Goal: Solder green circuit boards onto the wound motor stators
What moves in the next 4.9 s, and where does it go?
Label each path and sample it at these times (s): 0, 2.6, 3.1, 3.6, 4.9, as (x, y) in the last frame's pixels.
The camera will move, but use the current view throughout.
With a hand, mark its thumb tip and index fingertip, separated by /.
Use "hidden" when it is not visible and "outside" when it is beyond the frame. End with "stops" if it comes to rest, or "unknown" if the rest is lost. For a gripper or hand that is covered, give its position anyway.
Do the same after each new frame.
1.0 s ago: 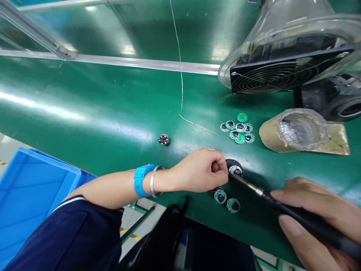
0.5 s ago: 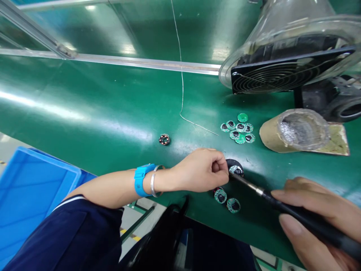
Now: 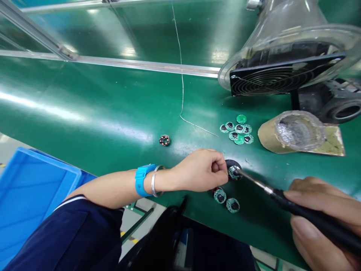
soldering iron: (313, 218) hidden hidden hidden (263, 186)

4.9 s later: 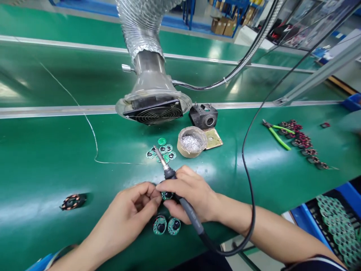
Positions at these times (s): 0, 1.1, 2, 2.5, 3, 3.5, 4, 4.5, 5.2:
soldering iron: (180, 196) (182, 201) (202, 209) (196, 210) (209, 205) (199, 201) (184, 207) (193, 200) (190, 205)
stator with green circuit board on top: (166, 195) (167, 196) (171, 193) (170, 193) (171, 194) (171, 194) (166, 193) (174, 193) (172, 193)
left hand: (163, 197)/(159, 206) (157, 204)/(157, 206) (155, 207)/(157, 208) (155, 206)/(157, 209) (156, 205)/(156, 208) (157, 206)/(157, 208) (157, 208)/(157, 206) (162, 201)/(163, 202) (166, 204)/(167, 207)
right hand: (172, 199)/(160, 190) (173, 203)/(156, 201) (201, 208)/(187, 208) (191, 208)/(181, 208) (206, 206)/(194, 201) (189, 201)/(177, 191) (170, 199)/(157, 195) (176, 200)/(167, 191) (177, 199)/(163, 190)

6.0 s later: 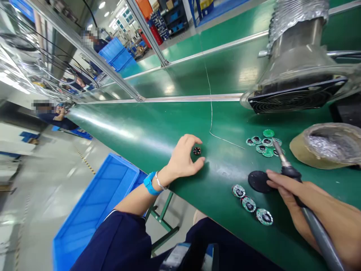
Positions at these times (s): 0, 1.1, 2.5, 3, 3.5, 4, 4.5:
soldering iron: hidden (309, 207) (298, 199) (325, 204) (319, 217) (294, 204) (297, 203)
copper-wound motor stator: (197, 151) (260, 179) (265, 179) (265, 180) hidden hidden hidden
round green circuit board: (257, 140) (257, 140) (257, 140) (256, 136) (257, 157) (259, 181) (262, 181)
left hand: (204, 161)/(204, 148) (273, 198)/(263, 179) (251, 143)/(255, 141) (252, 141)/(261, 137) (272, 177)/(277, 156) (253, 182)/(260, 177) (257, 182)/(256, 178)

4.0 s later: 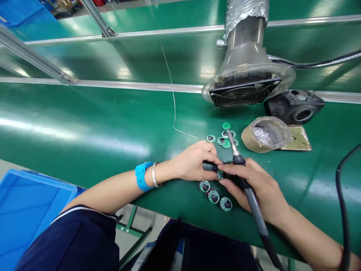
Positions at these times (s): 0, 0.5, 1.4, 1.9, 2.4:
soldering iron: (248, 192) (251, 190) (256, 196) (284, 203) (284, 213)
left hand: (216, 176)/(222, 170) (220, 176)/(219, 172) (213, 173)/(216, 176) stops
right hand: (226, 180)/(223, 170) (230, 181)/(225, 168) (238, 182)/(229, 174) (271, 199)/(257, 179) (268, 207)/(257, 199)

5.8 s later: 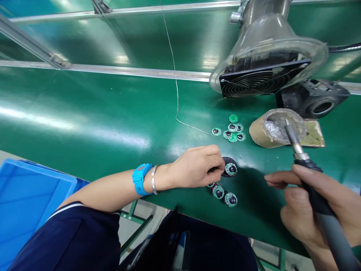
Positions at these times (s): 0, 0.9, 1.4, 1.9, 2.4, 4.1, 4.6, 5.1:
soldering iron: (319, 202) (316, 200) (316, 201) outside outside (353, 132) stops
green-handled cutting pliers: hidden hidden hidden hidden outside hidden hidden (312, 184)
left hand: (219, 168)/(220, 171) (219, 168)/(220, 172) (219, 167)/(220, 172) (220, 169)/(221, 170) (224, 168)/(225, 168) stops
right hand: (282, 186)/(293, 165) (281, 185)/(294, 166) (283, 186)/(298, 166) (325, 187)/(346, 163) (358, 131)/outside unknown

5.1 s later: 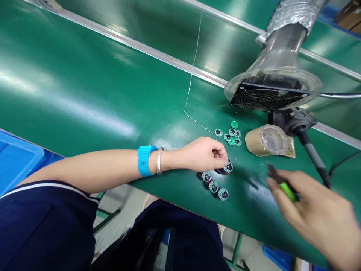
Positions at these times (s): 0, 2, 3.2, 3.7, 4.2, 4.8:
soldering iron: (312, 152) (312, 152) (312, 152) (317, 167) (327, 193) (261, 181)
copper-wound motor stator: hidden (238, 185) (238, 185) (229, 169) stops
green-handled cutting pliers: (286, 186) (347, 237) hidden hidden hidden hidden
left hand: (225, 165)/(224, 165) (220, 167)/(224, 164) (225, 166)/(228, 164) (227, 169)/(232, 163) (225, 167)/(229, 161) (218, 165)/(221, 167)
right hand: (276, 187)/(277, 176) (269, 201)/(281, 187) (285, 164)/(320, 154) unknown

